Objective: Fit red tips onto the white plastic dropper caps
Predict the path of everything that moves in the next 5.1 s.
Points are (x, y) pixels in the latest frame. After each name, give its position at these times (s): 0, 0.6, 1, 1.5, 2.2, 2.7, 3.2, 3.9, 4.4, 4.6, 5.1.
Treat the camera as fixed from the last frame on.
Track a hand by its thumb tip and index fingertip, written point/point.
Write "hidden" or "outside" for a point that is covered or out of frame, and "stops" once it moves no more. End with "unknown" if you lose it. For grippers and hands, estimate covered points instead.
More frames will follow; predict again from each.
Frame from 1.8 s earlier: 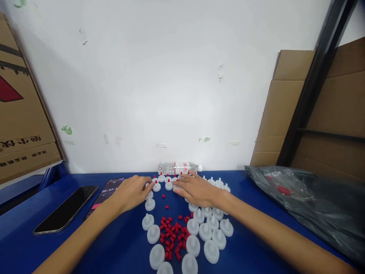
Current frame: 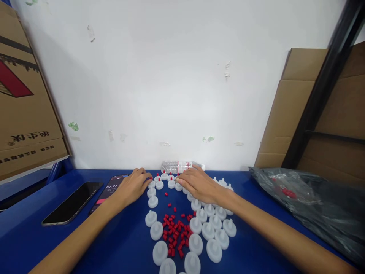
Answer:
white plastic dropper cap: hidden (175, 186) (180, 181) (180, 180) (160, 168) (153, 182) hidden hidden hidden hidden hidden
white plastic dropper cap: hidden hidden hidden hidden hidden hidden (176, 185) (175, 182) (201, 162) hidden hidden
left hand: (151, 179)/(153, 180) (169, 181)/(169, 182) (165, 177)/(161, 195) (173, 186)/(177, 178) (156, 170)/(157, 169) (148, 178)/(154, 179) (168, 180)/(169, 182) (171, 175)/(167, 192) (173, 189)/(162, 199) (173, 200)/(172, 206) (152, 175)/(155, 175)
right hand: (179, 180)/(182, 187) (170, 192)/(169, 184) (179, 183)/(175, 177) (180, 185)/(171, 162) (184, 174)/(183, 168) (184, 179)/(193, 187) (172, 192)/(169, 181) (176, 186)/(171, 189) (194, 160)/(194, 160) (187, 170)/(193, 179) (188, 171)/(196, 182)

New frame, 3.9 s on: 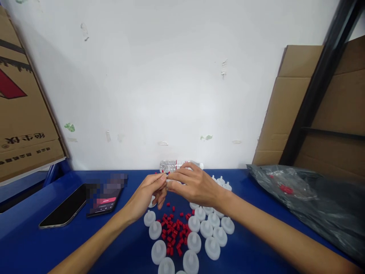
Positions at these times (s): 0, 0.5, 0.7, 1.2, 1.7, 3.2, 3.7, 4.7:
white plastic dropper cap: (173, 181) (199, 161) hidden hidden hidden hidden hidden hidden
white plastic dropper cap: hidden hidden hidden hidden hidden (177, 186) (194, 166) hidden
left hand: (169, 175)/(165, 192) (171, 189)/(160, 199) (171, 199)/(170, 206) (150, 175)/(154, 175) (150, 180)/(152, 183) (172, 182)/(168, 195) (171, 190)/(169, 198) (161, 184)/(163, 183)
right hand: (173, 185)/(169, 188) (192, 159)/(192, 159) (185, 170)/(192, 178) (186, 170)/(195, 181) (186, 172)/(195, 181) (173, 197)/(161, 175) (186, 166)/(188, 167) (185, 169)/(187, 176)

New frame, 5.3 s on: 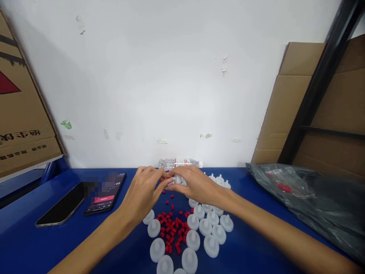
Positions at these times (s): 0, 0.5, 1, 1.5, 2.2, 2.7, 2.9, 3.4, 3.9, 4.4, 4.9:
white plastic dropper cap: (178, 180) (186, 166) hidden hidden hidden hidden hidden hidden hidden hidden hidden
white plastic dropper cap: hidden hidden hidden hidden (162, 161) (179, 148) (184, 154) (185, 162) (173, 166) hidden hidden
left hand: (171, 179)/(170, 181) (168, 175)/(160, 196) (157, 174)/(162, 180) (149, 174)/(154, 175) (162, 156)/(160, 160) (178, 144)/(172, 152) (178, 146)/(170, 159) (183, 174)/(184, 172) (169, 163)/(168, 166) (161, 173)/(160, 168) (163, 170)/(163, 166)
right hand: (168, 188)/(166, 181) (181, 174)/(174, 163) (161, 162)/(165, 160) (156, 181)/(157, 174) (165, 160)/(164, 154) (172, 154)/(171, 152) (180, 160)/(179, 156) (186, 176)/(181, 162) (174, 176)/(170, 160) (177, 173)/(177, 167) (174, 171)/(174, 166)

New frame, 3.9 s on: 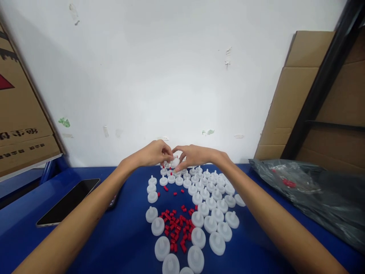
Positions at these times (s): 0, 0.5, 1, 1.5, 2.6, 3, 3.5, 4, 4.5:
white plastic dropper cap: hidden hidden hidden (175, 148) (177, 142) (199, 134) hidden hidden hidden
left hand: (171, 159)/(170, 164) (163, 170)/(162, 166) (165, 168)/(165, 163) (178, 152)/(175, 154) (177, 137)/(167, 146) (171, 144)/(158, 149) (175, 167)/(173, 165) (171, 168)/(170, 162) (171, 151)/(167, 154)
right hand: (176, 173)/(172, 157) (179, 170)/(179, 164) (176, 168)/(175, 163) (170, 146)/(174, 150) (172, 146)/(170, 138) (197, 137)/(195, 132) (180, 160)/(182, 159) (176, 169)/(175, 165) (174, 164)/(170, 154)

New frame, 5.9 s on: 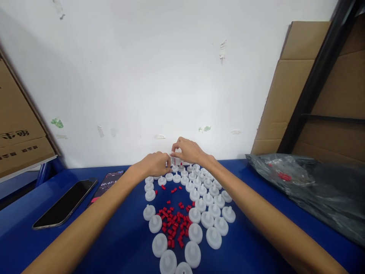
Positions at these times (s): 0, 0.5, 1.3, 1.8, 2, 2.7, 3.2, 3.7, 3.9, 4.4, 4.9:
white plastic dropper cap: hidden (165, 161) (172, 146) (184, 137) (190, 136) hidden hidden hidden hidden hidden hidden
white plastic dropper cap: hidden hidden hidden hidden hidden hidden hidden (169, 149) (173, 145) (180, 145) hidden
left hand: (171, 170)/(170, 166) (164, 157)/(161, 161) (172, 143)/(165, 149) (166, 135)/(154, 143) (170, 162)/(160, 165) (163, 163)/(162, 158) unknown
right hand: (171, 154)/(174, 153) (172, 158)/(172, 155) (165, 153)/(164, 151) (181, 143)/(179, 141) (187, 140)/(184, 134) (175, 173)/(173, 174) (171, 178)/(169, 179) (163, 155)/(165, 146) (167, 151)/(168, 150) (176, 150)/(175, 145) (167, 155)/(169, 155)

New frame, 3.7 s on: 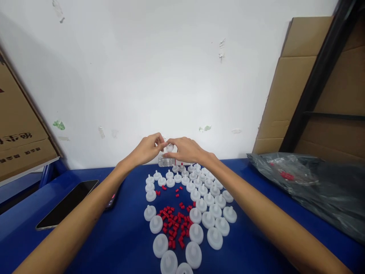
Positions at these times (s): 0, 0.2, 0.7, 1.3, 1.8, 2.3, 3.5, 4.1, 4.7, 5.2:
white plastic dropper cap: (169, 149) (173, 146) (180, 145) hidden hidden hidden hidden hidden hidden hidden
white plastic dropper cap: hidden hidden hidden hidden hidden hidden (176, 143) (179, 134) hidden hidden
left hand: (167, 144)/(164, 147) (171, 143)/(165, 148) (169, 155)/(159, 158) (171, 151)/(166, 156) (164, 161)/(162, 156) (166, 165)/(164, 159) (176, 137)/(170, 149) (164, 130)/(155, 143) (184, 183)/(178, 185) (177, 158)/(174, 167)
right hand: (164, 155)/(165, 147) (167, 152)/(168, 150) (176, 150)/(175, 145) (168, 155)/(169, 155) (178, 157)/(178, 153) (181, 160)/(181, 155) (169, 150)/(167, 148) (180, 137)/(171, 135) (184, 160)/(184, 157) (183, 167)/(182, 163)

